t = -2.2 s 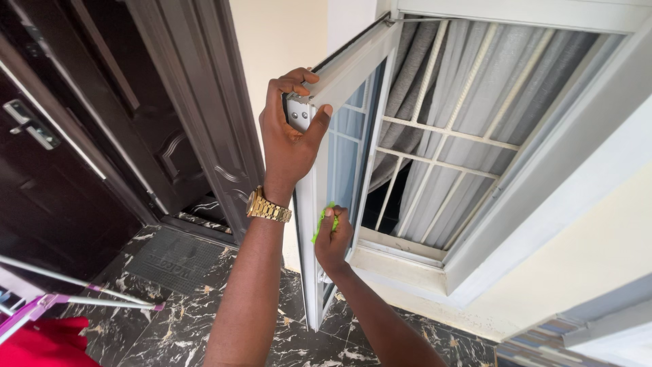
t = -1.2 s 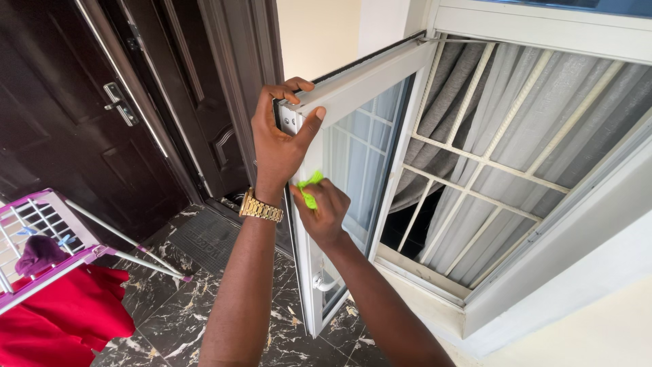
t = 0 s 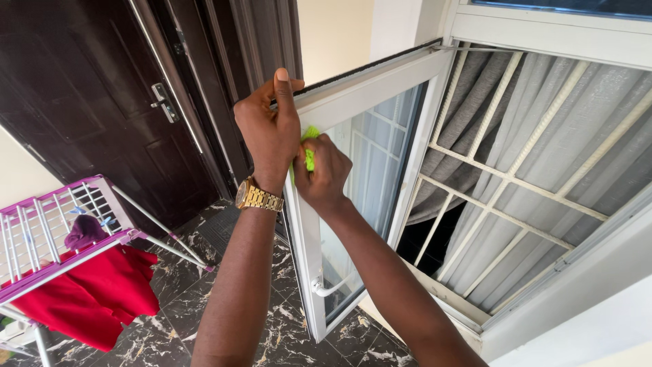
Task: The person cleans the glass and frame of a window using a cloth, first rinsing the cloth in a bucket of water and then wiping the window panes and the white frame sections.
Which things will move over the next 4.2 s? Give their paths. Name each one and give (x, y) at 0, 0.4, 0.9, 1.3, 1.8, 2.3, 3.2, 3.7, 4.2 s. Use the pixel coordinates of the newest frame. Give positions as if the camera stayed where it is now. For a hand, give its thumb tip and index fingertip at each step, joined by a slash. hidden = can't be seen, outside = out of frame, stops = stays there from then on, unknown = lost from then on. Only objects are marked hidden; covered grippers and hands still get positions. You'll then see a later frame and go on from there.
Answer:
lime green cloth: (309, 149) (325, 122) (371, 99) (344, 107) (305, 117) (301, 112) (340, 99) (370, 89) (390, 82)
white-framed glass window sash: (357, 194) (361, 199) (358, 204) (346, 203) (326, 201) (314, 199) (316, 201) (329, 196) (337, 195)
left hand: (286, 70)/(299, 84) (289, 75)/(293, 87) (282, 77)/(290, 99) (276, 74)/(284, 98) (259, 76)/(283, 97) (255, 75)/(280, 104) (272, 82)/(275, 91) (274, 85)/(278, 101) (274, 86)/(279, 105)
right hand: (299, 145)/(305, 146) (319, 109)/(323, 111) (372, 81)/(373, 86) (338, 88)/(341, 95) (285, 99)/(292, 104) (285, 104)/(289, 105) (333, 80)/(332, 86) (365, 70)/(362, 74) (388, 61)/(385, 68)

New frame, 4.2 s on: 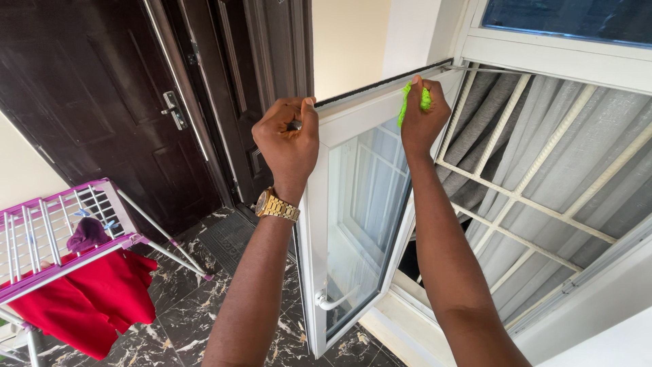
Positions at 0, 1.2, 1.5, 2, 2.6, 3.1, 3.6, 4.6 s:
lime green cloth: (416, 100) (334, 148) (334, 162) (332, 188) (328, 231) (326, 252) (335, 217) (367, 147)
right hand: (415, 79)/(411, 86) (325, 137)/(331, 146) (333, 156)/(331, 161) (333, 187)/(327, 180) (333, 229)/(327, 228) (334, 246)/(327, 247) (331, 215)/(327, 212) (361, 141)/(363, 139)

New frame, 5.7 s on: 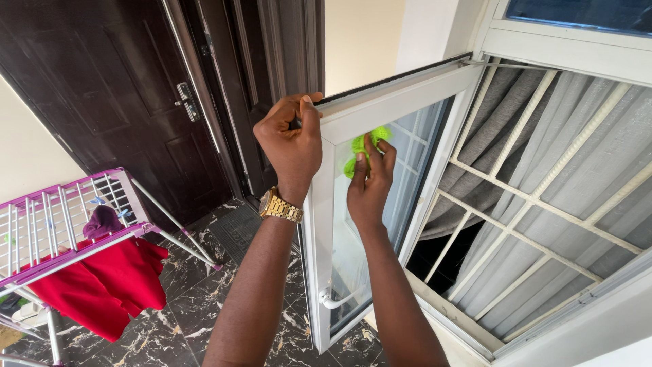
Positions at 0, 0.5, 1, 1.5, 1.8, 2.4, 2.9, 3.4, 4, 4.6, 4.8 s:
lime green cloth: (366, 147) (353, 147) (381, 135) (419, 130) (406, 149) (357, 178) (364, 192) (397, 160) (355, 189) (390, 187) (398, 171)
right hand: (362, 155)/(364, 135) (342, 162)/(338, 149) (373, 148)/(369, 134) (413, 130)/(416, 120) (401, 149)/(405, 138) (348, 183)/(350, 170) (361, 193)/(365, 187) (401, 147)/(400, 154) (347, 185)/(353, 186) (390, 179)/(391, 184) (400, 160)/(399, 166)

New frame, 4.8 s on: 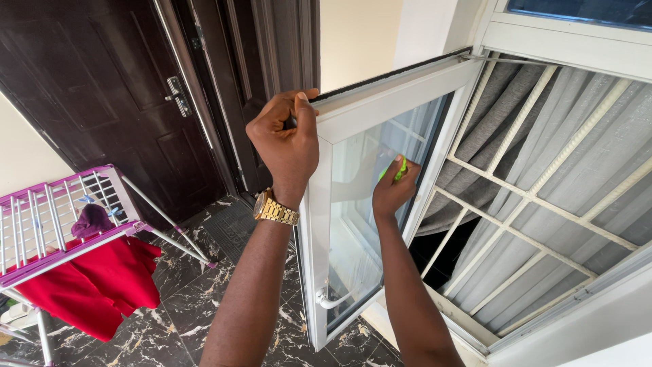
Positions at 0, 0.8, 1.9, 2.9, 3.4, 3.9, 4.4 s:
lime green cloth: (396, 168) (346, 197) (374, 161) (347, 235) (340, 244) (338, 247) (340, 225)
white-framed glass window sash: (371, 203) (370, 202) (370, 203) (361, 203) (360, 203) (356, 204) (348, 206)
right hand: (399, 157)/(397, 163) (340, 199)/(345, 195) (377, 154)/(378, 151) (343, 236)/(346, 232) (334, 256)/(338, 243) (339, 253)/(339, 242) (334, 232)/(333, 221)

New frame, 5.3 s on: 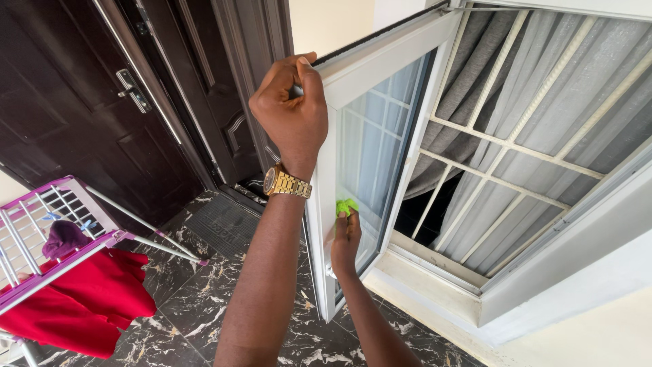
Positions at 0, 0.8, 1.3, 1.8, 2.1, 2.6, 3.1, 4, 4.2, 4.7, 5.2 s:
lime green cloth: (345, 208) (353, 211) (374, 183) (386, 128) (392, 98) (355, 147) (352, 192) (384, 99) (398, 90) (369, 105) (341, 152)
white-framed glass window sash: (364, 173) (379, 172) (391, 169) (411, 162) (414, 162) (400, 162) (403, 161) (402, 167) (399, 169) (395, 169) (391, 171)
left hand: (303, 61)/(312, 86) (305, 61)/(311, 93) (303, 60)/(313, 91) (326, 40)/(317, 56) (361, 33)/(339, 43) (374, 45)/(337, 78) (374, 41)/(339, 51) (364, 40)/(336, 77) (366, 41)/(337, 81) (362, 41)/(333, 79) (361, 41)/(334, 80)
right hand: (342, 214)/(337, 207) (354, 212)/(352, 205) (377, 184)/(375, 178) (384, 134)/(384, 125) (386, 105)/(390, 95) (349, 162)/(351, 151) (347, 208)/(350, 201) (371, 116)/(381, 91) (380, 101)/(398, 76) (342, 126)/(372, 92) (334, 174)/(344, 153)

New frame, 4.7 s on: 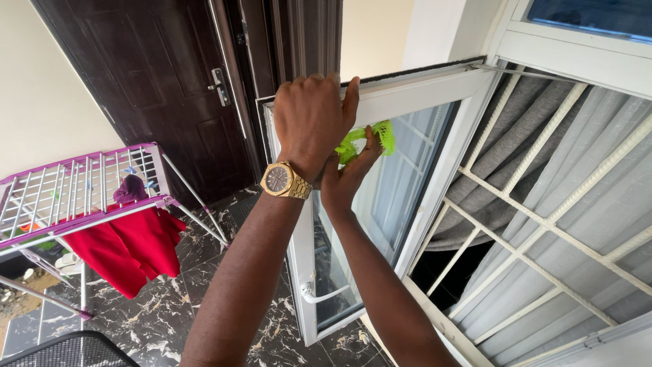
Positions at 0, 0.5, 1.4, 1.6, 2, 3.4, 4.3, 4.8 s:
lime green cloth: (365, 140) (336, 178) (395, 156) (381, 136) (340, 180) (349, 173) (390, 195) (386, 146)
right hand: (335, 153)/(369, 129) (326, 196)/(338, 179) (376, 165)/(404, 143) (362, 151)/(393, 124) (320, 197)/(341, 168) (329, 190)/(355, 162) (375, 201)/(397, 187) (366, 163)/(396, 134)

